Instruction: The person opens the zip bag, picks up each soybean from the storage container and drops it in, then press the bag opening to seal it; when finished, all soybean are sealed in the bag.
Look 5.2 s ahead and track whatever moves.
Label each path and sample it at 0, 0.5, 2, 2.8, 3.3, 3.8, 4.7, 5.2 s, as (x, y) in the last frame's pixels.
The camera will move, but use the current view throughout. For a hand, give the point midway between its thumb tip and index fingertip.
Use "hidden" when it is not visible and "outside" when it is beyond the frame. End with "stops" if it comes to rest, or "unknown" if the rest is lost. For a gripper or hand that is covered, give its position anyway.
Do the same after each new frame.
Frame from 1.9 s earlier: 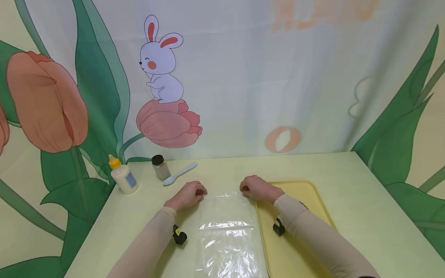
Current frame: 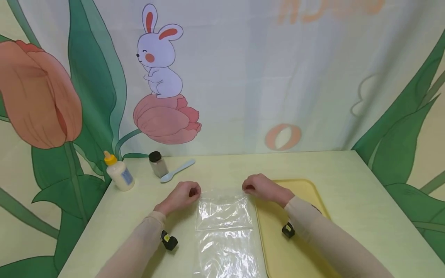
clear plastic zip bag: (225, 232) (228, 233) (230, 239) stops
left hand: (202, 190) (203, 192) (204, 202) (203, 206) stops
right hand: (242, 187) (247, 187) (253, 198) (253, 201) (252, 202) (247, 203) (240, 203) (237, 205)

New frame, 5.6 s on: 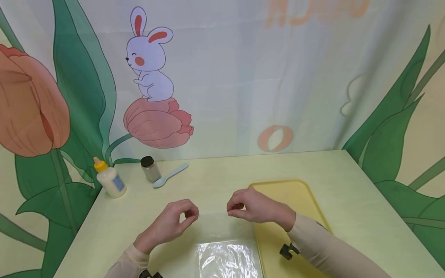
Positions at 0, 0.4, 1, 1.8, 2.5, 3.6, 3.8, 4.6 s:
left hand: (199, 212) (199, 212) (198, 214) (215, 212) (226, 212) (229, 211) (229, 211) (230, 219)

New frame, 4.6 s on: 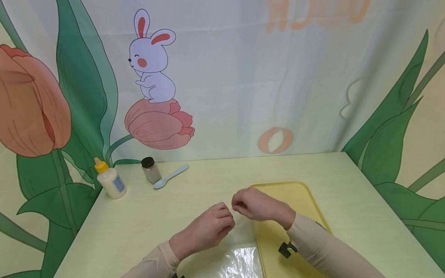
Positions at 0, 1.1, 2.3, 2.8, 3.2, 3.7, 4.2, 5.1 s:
clear plastic zip bag: (227, 248) (233, 251) (237, 249) (234, 243) (230, 240) (229, 239) stops
left hand: (231, 220) (236, 233) (241, 237) (238, 223) (226, 204) (226, 209) (224, 209) (221, 209)
right hand: (234, 204) (239, 196) (239, 192) (237, 196) (237, 196) (237, 196) (235, 195) (249, 184)

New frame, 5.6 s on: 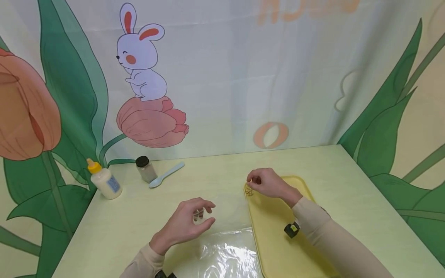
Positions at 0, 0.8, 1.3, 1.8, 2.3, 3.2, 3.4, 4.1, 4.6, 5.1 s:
soybean: hidden hidden hidden hidden (253, 190) (248, 187) (244, 188) (232, 198) (228, 204) hidden
right hand: (246, 181) (249, 185) (250, 188) (250, 190) (251, 188) (247, 186) (243, 187) (234, 195) (229, 200) (229, 200)

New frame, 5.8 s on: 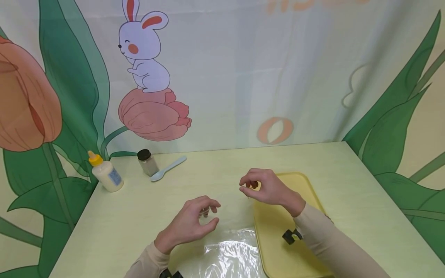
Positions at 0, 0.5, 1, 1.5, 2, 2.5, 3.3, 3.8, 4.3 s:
right hand: (240, 185) (244, 181) (248, 183) (249, 184) (251, 185) (251, 187) (251, 186) (252, 183) (249, 183)

